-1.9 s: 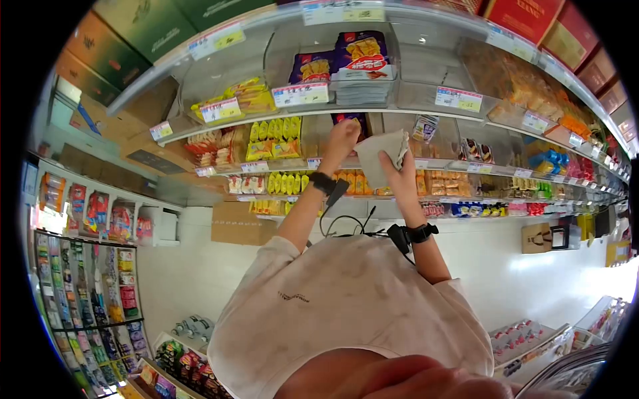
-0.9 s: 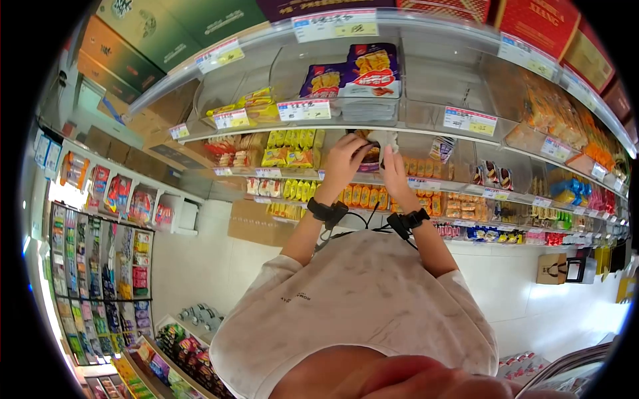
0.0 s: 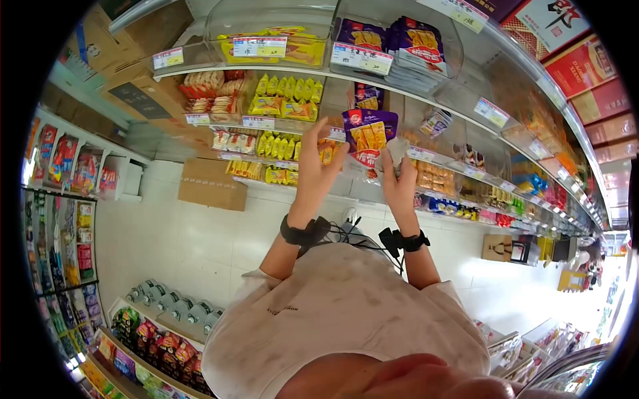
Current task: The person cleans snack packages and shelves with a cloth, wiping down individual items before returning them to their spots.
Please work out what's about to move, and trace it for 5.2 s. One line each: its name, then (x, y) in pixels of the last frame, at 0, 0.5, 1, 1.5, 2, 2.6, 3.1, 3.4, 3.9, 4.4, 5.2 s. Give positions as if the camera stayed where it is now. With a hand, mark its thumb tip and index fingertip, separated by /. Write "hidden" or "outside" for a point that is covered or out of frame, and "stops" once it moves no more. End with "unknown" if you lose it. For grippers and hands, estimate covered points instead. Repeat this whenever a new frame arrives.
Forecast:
grey cleaning cloth: (396, 152) (418, 176) (477, 229) (523, 238) (500, 233) (495, 233) (456, 219) (457, 182) (416, 185) (428, 182) (435, 178)
purple snack pouch: (368, 140) (402, 172) (475, 219) (511, 249) (516, 217) (494, 235) (450, 208) (422, 195) (377, 166) (384, 166) (382, 203)
left hand: (346, 147)/(327, 119) (408, 175)/(409, 161) (476, 201)/(471, 200) (509, 238)/(507, 229) (511, 232)/(503, 213) (491, 217)/(481, 214) (419, 181)/(431, 181) (399, 180)/(402, 183) (363, 168)/(365, 180) (380, 167)/(378, 160) (375, 214)/(372, 202)
right hand: (385, 155)/(386, 153) (407, 182)/(421, 157) (471, 227)/(467, 227) (520, 235)/(521, 226) (491, 246)/(501, 228) (486, 241)/(488, 227) (446, 229)/(443, 220) (453, 187)/(446, 179) (413, 176)/(412, 165) (429, 172)/(426, 161) (403, 178)/(408, 163)

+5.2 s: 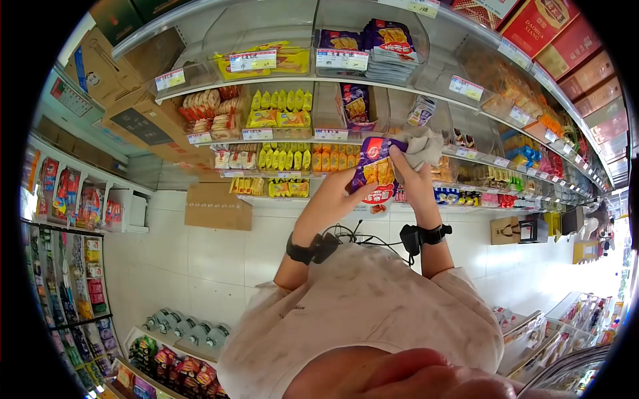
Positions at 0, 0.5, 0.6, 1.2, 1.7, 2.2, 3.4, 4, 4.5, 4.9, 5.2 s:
grey cleaning cloth: (422, 148) (404, 151) (417, 143) (422, 110) (407, 77) (402, 71) (381, 97) (369, 94) (403, 106) (362, 128) (363, 137)
purple snack pouch: (377, 173) (364, 183) (371, 177) (412, 94) (385, 37) (393, 42) stops
purple snack pouch: (355, 105) (355, 105) (355, 105) hidden hidden hidden (352, 114) (352, 114) (374, 112) (331, 139) (336, 154)
left hand: (374, 188)/(370, 179) (362, 181)/(359, 178) (367, 178)/(365, 175) (393, 110)/(398, 103) (402, 32)/(391, 21) (402, 39)/(389, 43) (360, 93)/(358, 90) (358, 97)/(357, 88) (379, 108)/(380, 103) (328, 113)/(310, 99) (330, 138)/(314, 125)
right hand: (394, 152)/(396, 140) (384, 156)/(390, 138) (389, 154)/(395, 138) (412, 119)/(413, 81) (412, 87)/(413, 50) (408, 81)/(413, 57) (371, 97)/(369, 97) (363, 89)/(362, 88) (394, 102)/(397, 98) (349, 146)/(350, 135) (352, 152)/(350, 146)

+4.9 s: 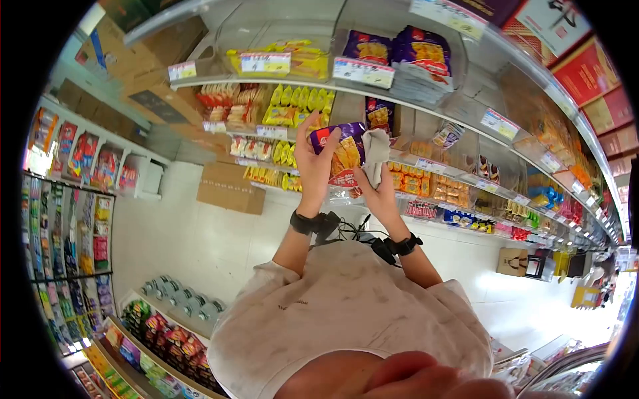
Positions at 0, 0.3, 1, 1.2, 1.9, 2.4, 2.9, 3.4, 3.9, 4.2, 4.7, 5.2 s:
grey cleaning cloth: (375, 153) (374, 164) (472, 215) (502, 232) (522, 232) (513, 251) (487, 208) (479, 214) (519, 241) (503, 254) (507, 249) (497, 232)
purple snack pouch: (342, 157) (344, 174) (430, 210) (476, 212) (480, 234) (489, 237) (450, 220) (425, 185) (468, 222) (477, 240) (494, 234) (459, 239)
left hand: (339, 134)/(322, 115) (337, 160)/(324, 142) (448, 210)/(434, 172) (492, 248)/(487, 202) (492, 243)/(492, 235) (487, 235)/(484, 223) (477, 238)/(470, 223) (429, 195)/(424, 187) (477, 237)/(475, 213) (498, 249)/(497, 222) (510, 258)/(508, 231) (477, 238)/(471, 235)
right hand: (357, 170)/(362, 158) (359, 180)/(359, 170) (453, 225)/(451, 219) (481, 237)/(484, 226) (514, 244)/(511, 230) (502, 255)/(511, 242) (483, 220)/(476, 206) (496, 211)/(483, 201) (517, 238)/(512, 233) (496, 254)/(494, 249) (494, 256)/(500, 244) (495, 233)/(493, 223)

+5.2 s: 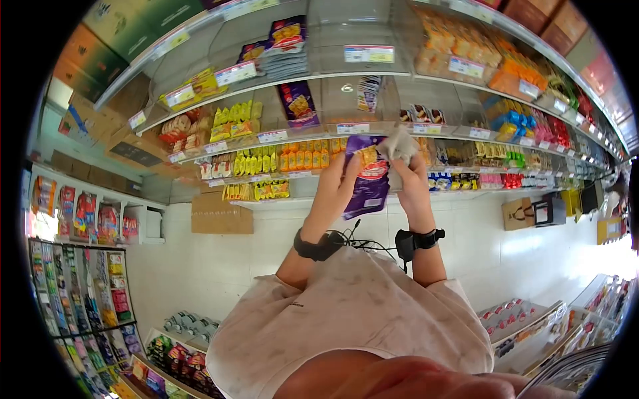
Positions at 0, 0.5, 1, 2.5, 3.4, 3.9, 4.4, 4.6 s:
grey cleaning cloth: (398, 150) (289, 140) (229, 135) (271, 69) (296, 98) (306, 110) (296, 94) (300, 96)
purple snack pouch: (366, 175) (274, 153) (238, 122) (284, 35) stops
left hand: (360, 159)/(361, 160) (243, 145)/(250, 154) (223, 146)/(241, 134) (269, 39)/(266, 28) unknown
right hand: (393, 151)/(390, 142) (268, 155)/(275, 135) (233, 158)/(224, 131) (290, 78)/(270, 46) unknown

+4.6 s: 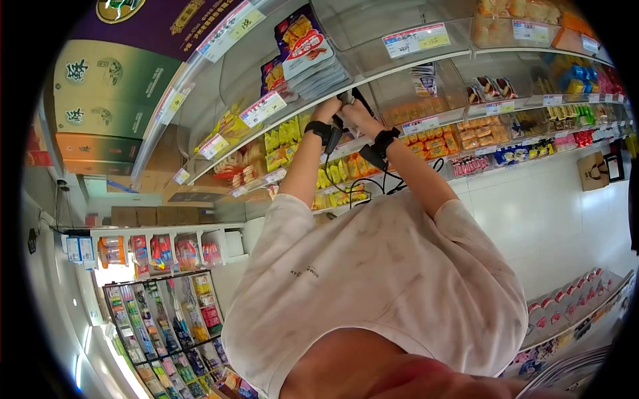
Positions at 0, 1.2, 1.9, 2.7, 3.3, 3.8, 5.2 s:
grey cleaning cloth: (348, 99) (351, 190) (512, 192) (501, 208) (341, 309) (346, 285) (479, 175)
purple snack pouch: hidden (314, 197) (461, 188) (460, 238) (320, 292) (321, 284) (445, 194)
left hand: (339, 101)/(341, 91) (284, 188)/(281, 179) (446, 182)/(428, 159) (466, 242)/(459, 225) (292, 315)/(317, 281) (296, 314)/(303, 297) (452, 206)/(447, 202)
right hand: (342, 105)/(345, 104) (332, 200)/(336, 177) (489, 201)/(498, 167) (492, 212)/(486, 179) (342, 319)/(330, 297) (335, 282)/(330, 267) (471, 185)/(462, 173)

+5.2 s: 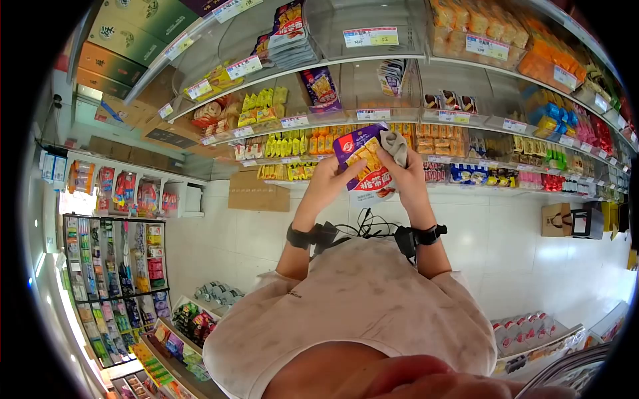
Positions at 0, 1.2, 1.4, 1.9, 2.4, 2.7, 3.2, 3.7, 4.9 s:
grey cleaning cloth: (393, 147) (240, 136) (237, 131) (257, 58) (269, 57) (265, 52) (316, 93) (311, 75) (310, 89)
purple snack pouch: (365, 162) (273, 104) (261, 82) (276, 26) (293, 27) (290, 26) stops
left hand: (362, 165)/(361, 164) (248, 125)/(258, 120) (228, 93)/(238, 94) (245, 29)/(253, 27) (282, 30)/(278, 19) (261, 33)/(263, 22) (286, 95)/(292, 97) (272, 61)/(266, 44) (306, 76)/(308, 73)
right hand: (382, 151)/(380, 143) (241, 141)/(231, 111) (247, 134)/(229, 105) (272, 62)/(246, 41) (281, 64)/(266, 41) (275, 58)/(265, 38) (313, 88)/(318, 86) (303, 69)/(303, 67) (308, 74)/(307, 77)

